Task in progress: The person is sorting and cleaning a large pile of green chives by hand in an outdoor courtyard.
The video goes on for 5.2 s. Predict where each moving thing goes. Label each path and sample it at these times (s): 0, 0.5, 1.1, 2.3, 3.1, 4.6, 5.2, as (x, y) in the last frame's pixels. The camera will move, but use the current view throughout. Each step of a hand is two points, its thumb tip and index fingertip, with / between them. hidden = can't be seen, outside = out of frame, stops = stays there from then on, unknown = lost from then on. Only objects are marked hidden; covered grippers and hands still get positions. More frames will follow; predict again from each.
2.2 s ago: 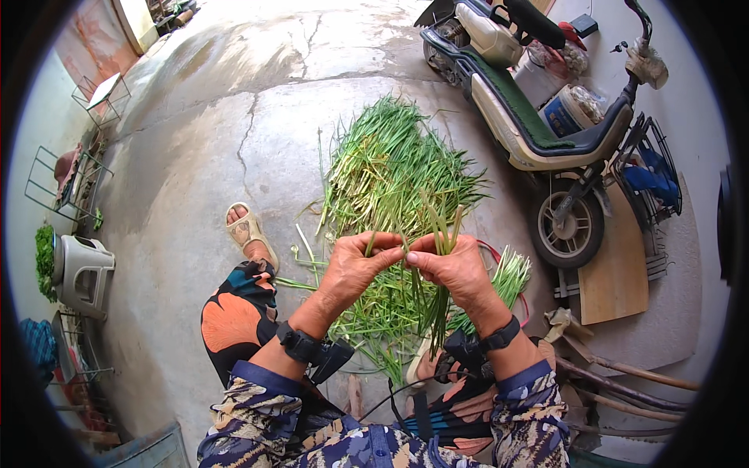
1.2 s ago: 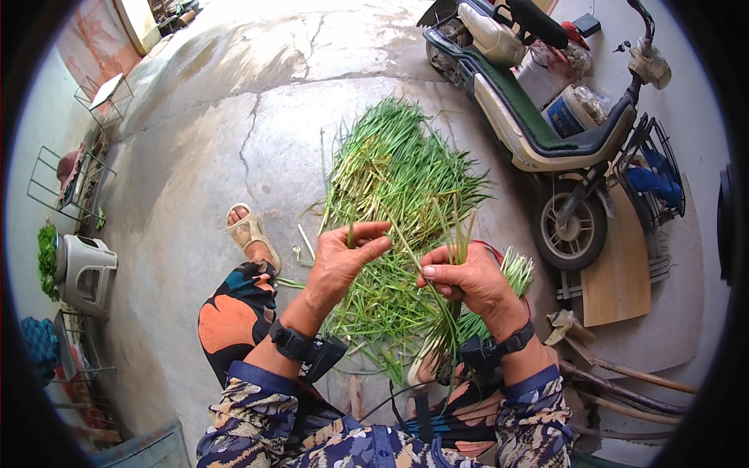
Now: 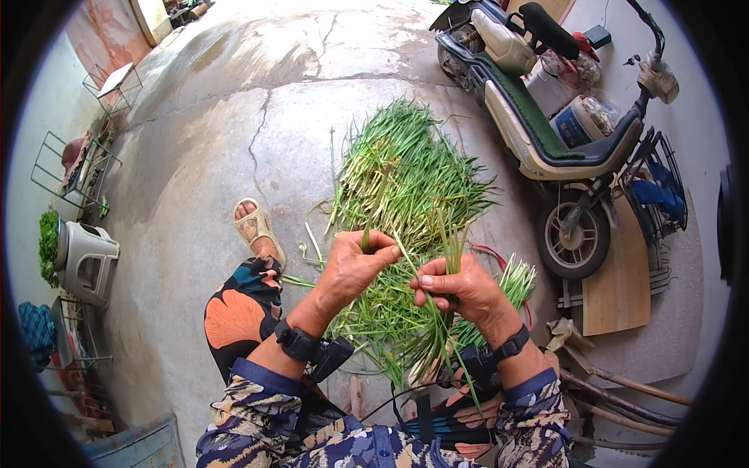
small bunch of green chives: (448, 298) (463, 292) (519, 253) (439, 287) (439, 289) (445, 304) (449, 302)
left hand: (399, 247)/(400, 250) (377, 222)/(379, 230) (394, 274)/(398, 284) (410, 248)/(412, 241) (405, 240)/(415, 249) (324, 201)/(330, 217) (356, 209)/(375, 222)
right hand: (424, 275)/(417, 280) (447, 250)/(445, 252) (573, 203)/(560, 205) (414, 256)/(413, 257) (416, 260)/(410, 263) (419, 282)/(425, 287) (426, 277)/(423, 274)

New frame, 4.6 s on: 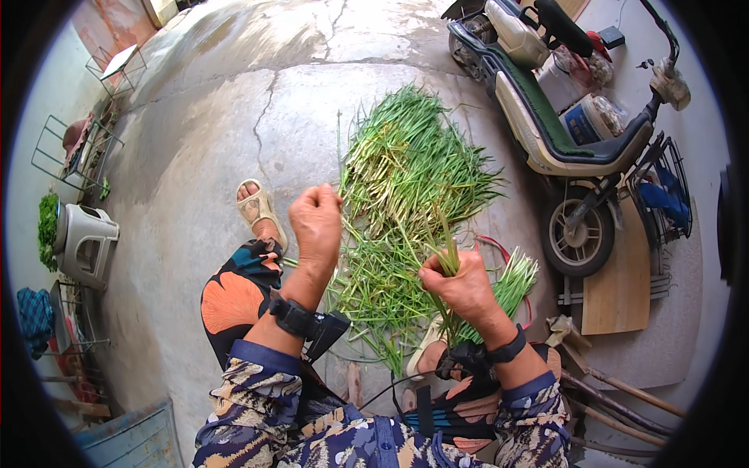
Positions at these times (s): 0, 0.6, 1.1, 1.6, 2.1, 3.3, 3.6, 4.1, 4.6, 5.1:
small bunch of green chives: (452, 292) (457, 291) (519, 258) (552, 277) (520, 317) hidden hidden hidden hidden hidden
thick bunch of untrimmed chives: hidden hidden hidden hidden hidden hidden hidden (414, 181) (436, 177) (433, 177)
left hand: (331, 182)/(337, 199) (364, 191)/(383, 205) (412, 264)/(411, 280) (394, 258)/(405, 268) (389, 257)/(388, 241) (389, 270)/(389, 244) (385, 270)/(384, 240) (382, 273)/(380, 245) stops
right hand: (427, 268)/(432, 275) (435, 264)/(431, 261) (565, 204)/(556, 205) (602, 237)/(593, 239) (539, 275)/(538, 282) (411, 195)/(414, 198) (406, 200)/(422, 201) (391, 212)/(408, 209) (433, 203)/(435, 203) (424, 205)/(426, 204)

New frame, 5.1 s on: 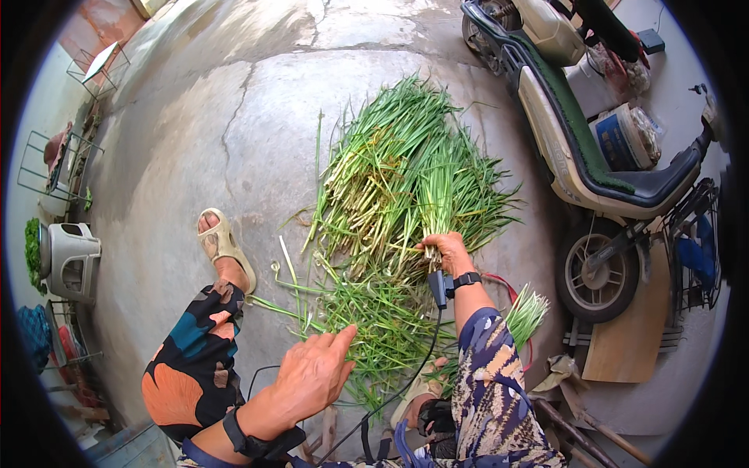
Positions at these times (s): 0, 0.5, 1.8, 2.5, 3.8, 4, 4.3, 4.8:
thick bunch of untrimmed chives: (439, 199) (487, 187) (495, 199) (395, 387) (309, 345) (319, 360) (346, 374) (312, 340)
few thin chive stalks: hidden hidden hidden hidden hidden hidden (399, 350) (472, 352)
left hand: (351, 363)/(352, 325) (360, 373)/(362, 339) (344, 374)/(354, 338) (355, 352)/(427, 334) (317, 341)/(333, 315) (323, 368)/(347, 337) (350, 391)/(374, 362) (317, 327)/(325, 300)
right hand: (425, 236)/(428, 232) (476, 231)/(472, 232) (482, 242)/(479, 246) (428, 446)/(421, 431) (581, 321)/(567, 293) (489, 340)/(492, 301) (429, 336)/(425, 295) (571, 293)/(557, 288)

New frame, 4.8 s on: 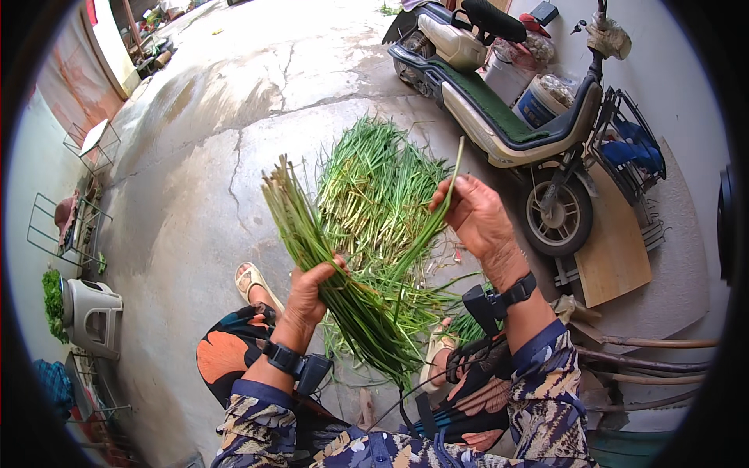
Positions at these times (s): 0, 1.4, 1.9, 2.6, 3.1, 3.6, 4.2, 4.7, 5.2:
thick bunch of untrimmed chives: (331, 278) (341, 271) (340, 277) (360, 284) (342, 286) (338, 282) (361, 277) (356, 269) (358, 271)
few thin chive stalks: (426, 232) (436, 222) (425, 261) (406, 267) (465, 218) (498, 207) (502, 208) (496, 215) (450, 236)
left hand: (332, 262)/(334, 249) (359, 256)/(351, 249) (341, 278)/(362, 247) (364, 290)/(390, 259) (354, 280)/(355, 271) (344, 266)/(345, 257) (380, 267)/(378, 254) (365, 261)/(367, 251) (374, 268)/(374, 252)
right hand: (462, 175)/(454, 176) (468, 153)/(458, 154) (402, 202)/(398, 208) (386, 210)/(383, 210) (501, 156)/(492, 155) (551, 157)/(543, 156) (552, 158)/(549, 159) (554, 159)/(549, 161) (435, 183)/(428, 195)

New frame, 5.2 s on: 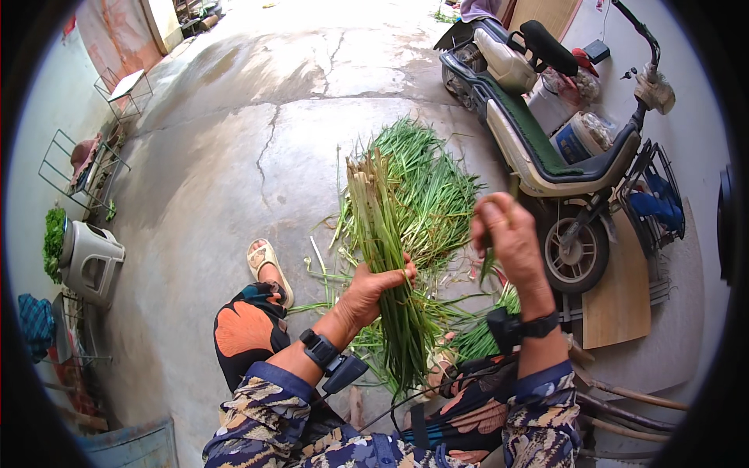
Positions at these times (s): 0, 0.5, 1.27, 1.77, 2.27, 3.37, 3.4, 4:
thick bunch of untrimmed chives: (390, 271) (382, 267) (392, 263) (383, 261) (384, 260) (303, 247) (298, 247) (387, 254)
few thin chive stalks: (489, 255) (463, 255) (434, 269) (440, 275) (436, 274) (515, 222) (515, 223) (469, 254)
left hand: (408, 271)/(409, 255) (401, 260)/(400, 253) (418, 267)/(414, 255) (404, 257)/(402, 251) (408, 262)/(403, 251) (324, 237)/(318, 233) (316, 236)/(310, 233) (416, 264)/(413, 248)
right hand: (486, 201)/(477, 211) (445, 210)/(444, 204) (420, 223)/(424, 224) (433, 221)/(425, 225) (431, 217)/(424, 225) (559, 186)/(555, 194) (566, 187)/(562, 195) (482, 202)/(479, 215)

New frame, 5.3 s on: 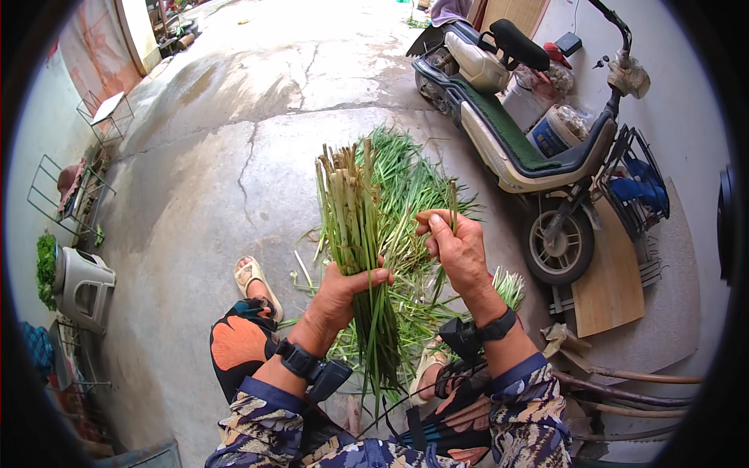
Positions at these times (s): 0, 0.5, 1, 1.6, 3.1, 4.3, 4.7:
thick bunch of untrimmed chives: (362, 267) (364, 265) (366, 267) (369, 275) (354, 287) (353, 272) (344, 265)
few thin chive stalks: (441, 274) (433, 279) (435, 280) (450, 274) (506, 246) (514, 349) (498, 334)
left hand: (384, 269)/(381, 255) (391, 276)/(383, 262) (392, 277)/(385, 265) (388, 284)/(390, 268) (361, 266)/(362, 264) (366, 276)/(362, 263) (361, 270)/(354, 258)
right hand: (429, 217)/(422, 223) (420, 220)/(416, 223) (424, 223)/(418, 226) (442, 217)/(438, 222) (566, 209)/(560, 212) (535, 303)/(533, 309) (508, 309)/(513, 310)

